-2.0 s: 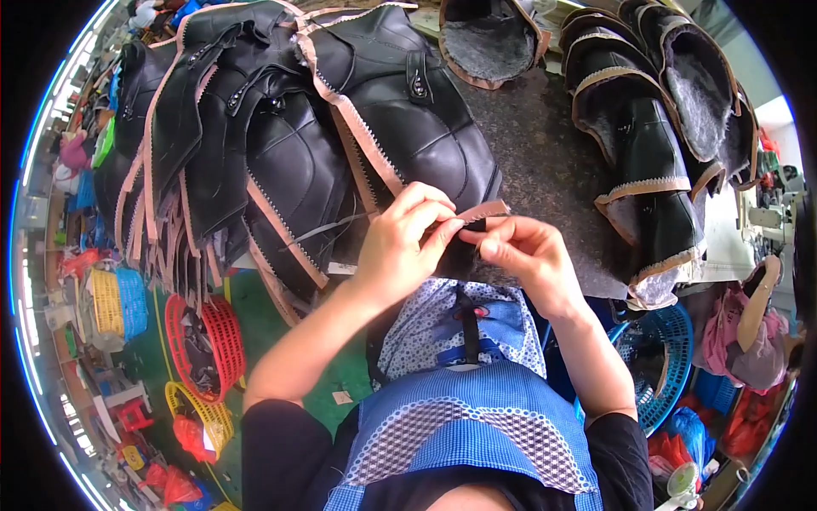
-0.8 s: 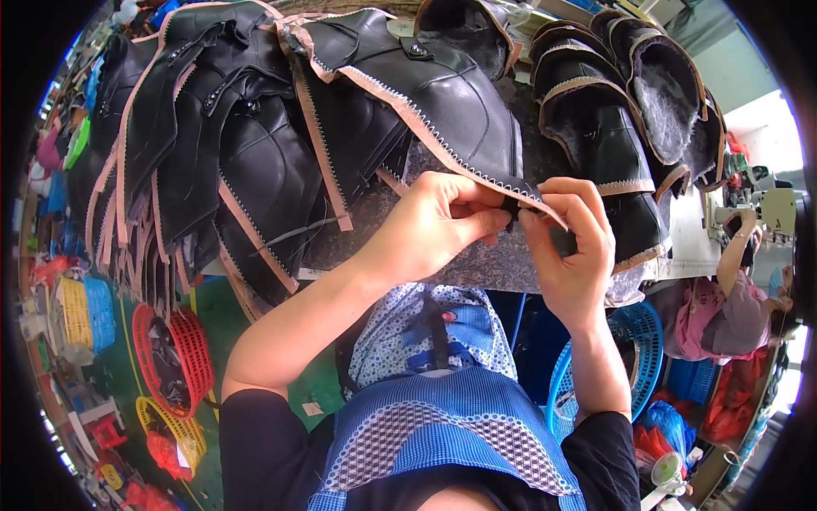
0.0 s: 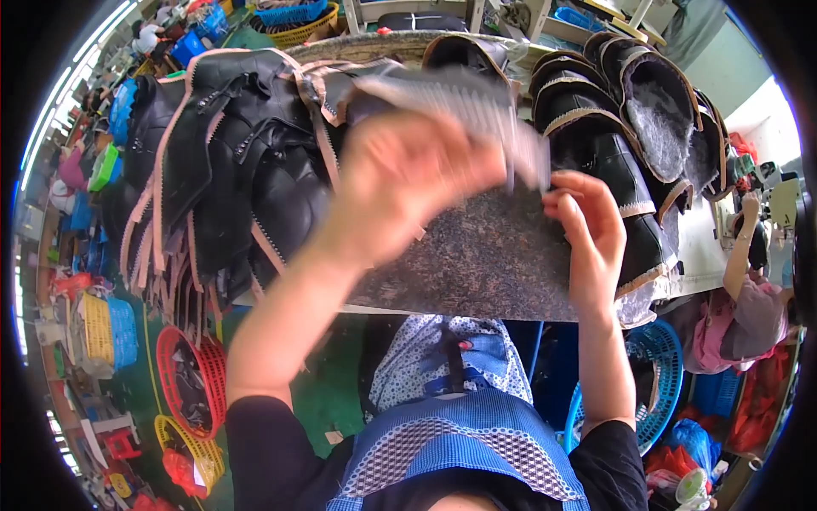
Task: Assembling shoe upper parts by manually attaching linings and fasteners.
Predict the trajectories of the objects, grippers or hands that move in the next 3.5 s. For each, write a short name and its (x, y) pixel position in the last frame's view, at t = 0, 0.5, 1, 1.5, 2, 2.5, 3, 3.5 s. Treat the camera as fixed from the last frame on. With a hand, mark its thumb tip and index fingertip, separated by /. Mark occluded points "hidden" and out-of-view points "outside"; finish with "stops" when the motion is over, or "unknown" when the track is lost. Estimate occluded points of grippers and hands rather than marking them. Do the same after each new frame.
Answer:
black fur-lined boot upper with tan trim: (440, 112) (355, 119) (420, 190) (412, 211) (395, 224) (394, 227) (400, 232) (394, 239)
left hand: (485, 171)/(498, 156) outside (435, 179)/(424, 176) (424, 224)/(429, 210) (396, 281)/(397, 286) (397, 285)/(402, 284) (395, 285)/(400, 284) (406, 270)/(398, 281)
right hand: (547, 207)/(549, 181) (457, 145)/(457, 129) (497, 207)/(500, 183) (462, 236)/(446, 247) (430, 236)/(417, 237) (413, 254)/(407, 255) (414, 271)/(409, 263) (450, 258)/(454, 228)

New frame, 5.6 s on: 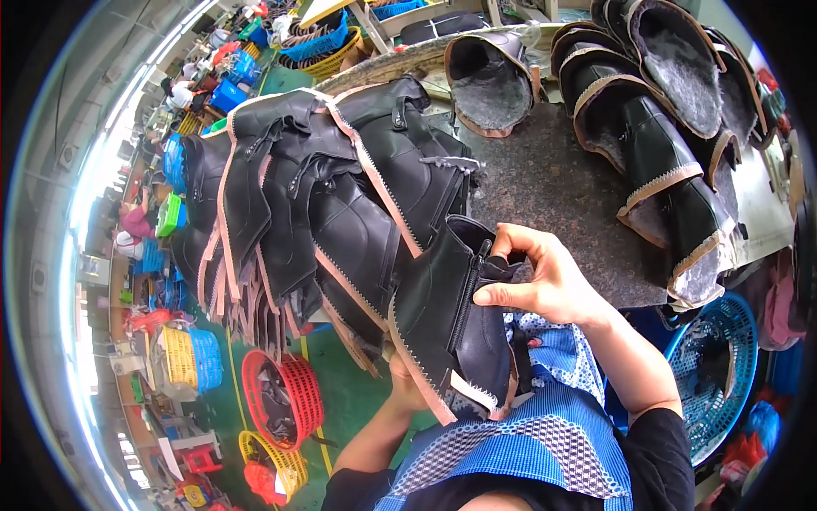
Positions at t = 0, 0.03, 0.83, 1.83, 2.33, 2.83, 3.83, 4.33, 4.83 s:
black fur-lined boot upper with tan trim: (453, 319) (454, 319) (521, 96) (510, 103) stops
black fur-lined boot upper with tan trim: (408, 164) (408, 164) (408, 164) (406, 189) (415, 192) stops
small black zipper slider: hidden hidden hidden hidden (505, 254) (552, 286) (523, 334) (552, 289) (528, 268)
left hand: (451, 364)/(446, 303) (452, 364)/(448, 304) (409, 216)/(387, 193) (462, 278)/(441, 249) (506, 267)/(498, 250) (489, 362)/(471, 358) (511, 339)/(522, 344) (484, 286)/(483, 275) (496, 277)/(507, 271)
right hand: (480, 302)/(507, 276) (481, 301)/(507, 275) (533, 59)/(534, 43) (518, 185)/(513, 179) (517, 250)/(512, 249) (560, 274)/(559, 278) (524, 357)/(523, 335) (557, 280)/(554, 281) (536, 254)/(532, 256)

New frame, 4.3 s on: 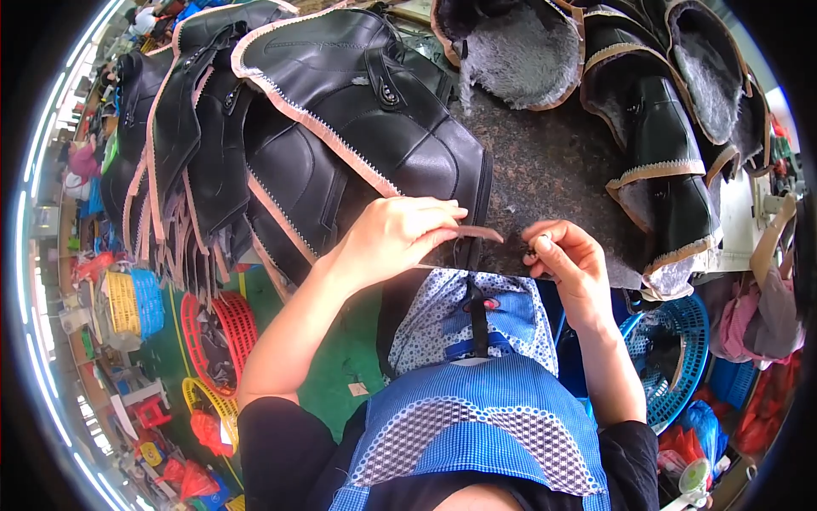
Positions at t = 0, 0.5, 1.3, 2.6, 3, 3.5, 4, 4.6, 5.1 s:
black fur-lined boot upper with tan trim: (380, 118) (384, 111) (409, 100) (408, 105) (401, 112) outside (443, 127) (456, 161) (432, 163)
small black zipper slider: (531, 252) (514, 224) (530, 233) (524, 217) (510, 237) hidden hidden hidden hidden
left hand: (449, 236)/(450, 223) (471, 229)/(481, 223) (526, 218)/(533, 201) (529, 243)/(528, 241) (514, 258)/(514, 251) unknown
right hand: (539, 243)/(534, 243) (527, 210)/(521, 211) (545, 244)/(551, 230) (541, 225)/(543, 209) (530, 248)/(527, 234) (492, 145)/(538, 57) (532, 170)/(493, 124) (520, 171)/(529, 144) (491, 201)/(498, 194)

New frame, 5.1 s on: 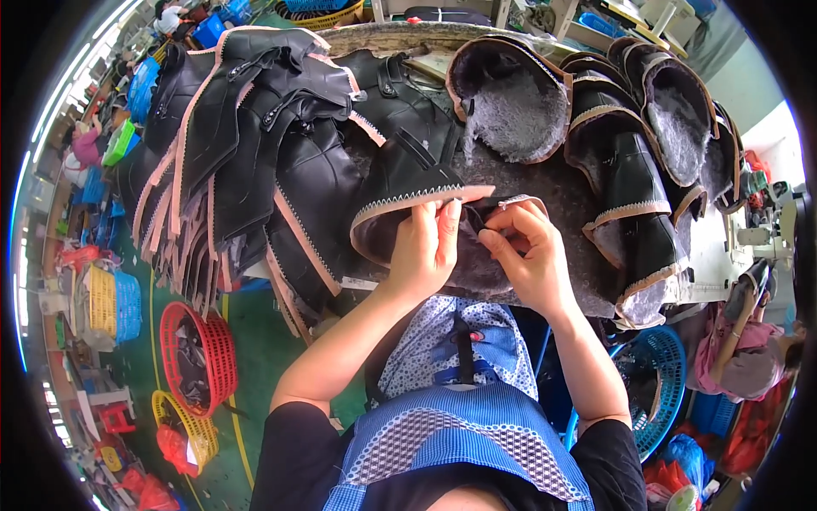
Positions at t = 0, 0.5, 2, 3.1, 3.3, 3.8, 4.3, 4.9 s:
black fur-lined boot upper with tan trim: (434, 204) (419, 225) (423, 238) (427, 223) (430, 219) (425, 211) (387, 277) (427, 260)
left hand: (455, 207)/(455, 190) (440, 248)/(450, 233) (410, 272)/(413, 275) (411, 260)/(423, 260) (424, 255)/(432, 257) (427, 227)/(425, 229) (383, 240)/(397, 245) (407, 239)/(420, 246)
right hand: (485, 236)/(491, 232) (482, 258)/(464, 261) (427, 263)/(416, 252) (438, 252)/(439, 237) (439, 253)/(434, 240) (465, 231)/(465, 195) (412, 253)/(413, 243) (441, 240)/(440, 231)

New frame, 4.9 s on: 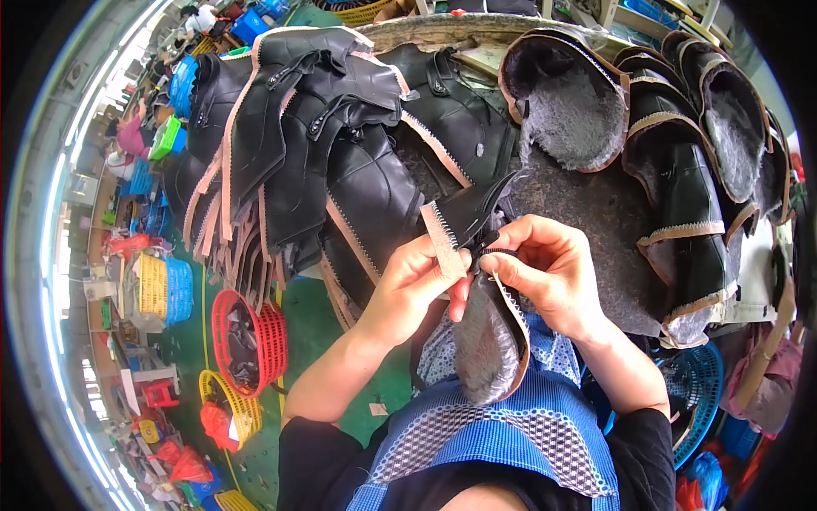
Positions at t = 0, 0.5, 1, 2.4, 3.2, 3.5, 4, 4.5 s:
black fur-lined boot upper with tan trim: (479, 281) (477, 279) (477, 277) (480, 273) (477, 271) (474, 273) (484, 260) (499, 287)
left hand: (460, 259)/(473, 265) (457, 261)/(470, 266) (464, 262)/(471, 269) (465, 279)/(478, 280) (464, 271)/(475, 276) (457, 269)/(469, 282) (457, 261)/(467, 269) (508, 250)/(504, 259)
right hand: (493, 262)/(493, 252) (491, 261)/(491, 254) (493, 259)/(491, 252) (502, 268)/(504, 251) (495, 266)/(500, 255) (493, 270)/(496, 256) (496, 265)/(501, 253) (542, 227)/(539, 218)

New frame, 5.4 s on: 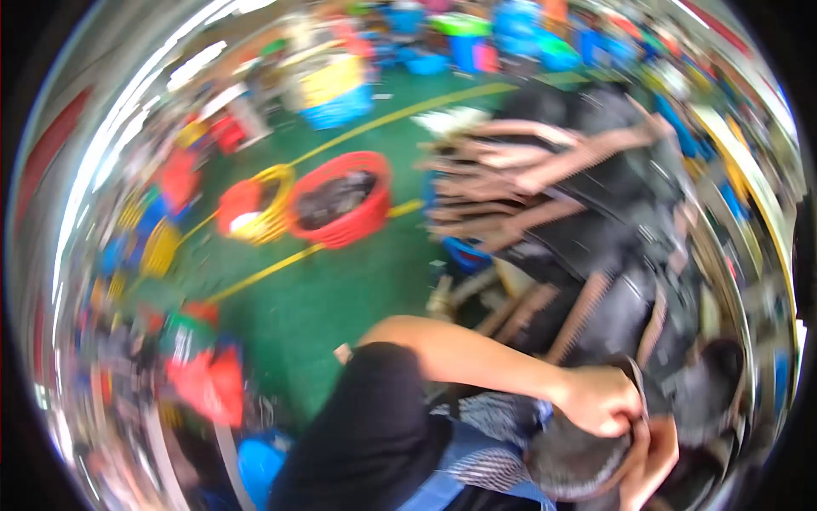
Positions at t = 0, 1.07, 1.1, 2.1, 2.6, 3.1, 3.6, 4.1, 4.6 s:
black fur-lined boot upper with tan trim: (587, 447) (615, 413) (615, 414) (612, 413) (612, 412) (614, 412) (612, 412) (617, 410) (591, 408)
left hand: (622, 426)/(626, 428) (611, 416)/(620, 411) (612, 417)/(622, 411) (597, 427)/(594, 421) (591, 419)/(599, 423) (593, 421)/(597, 418) (585, 418)/(593, 419) (597, 432)/(606, 425) (554, 429)/(593, 385)
right hand: (640, 427)/(642, 437) (635, 426)/(629, 427) (632, 427)/(628, 428) (618, 426)/(613, 432) (627, 423)/(620, 427) (626, 423)/(615, 431) (626, 421)/(619, 431) (599, 434)/(614, 437) (613, 430)/(627, 413)

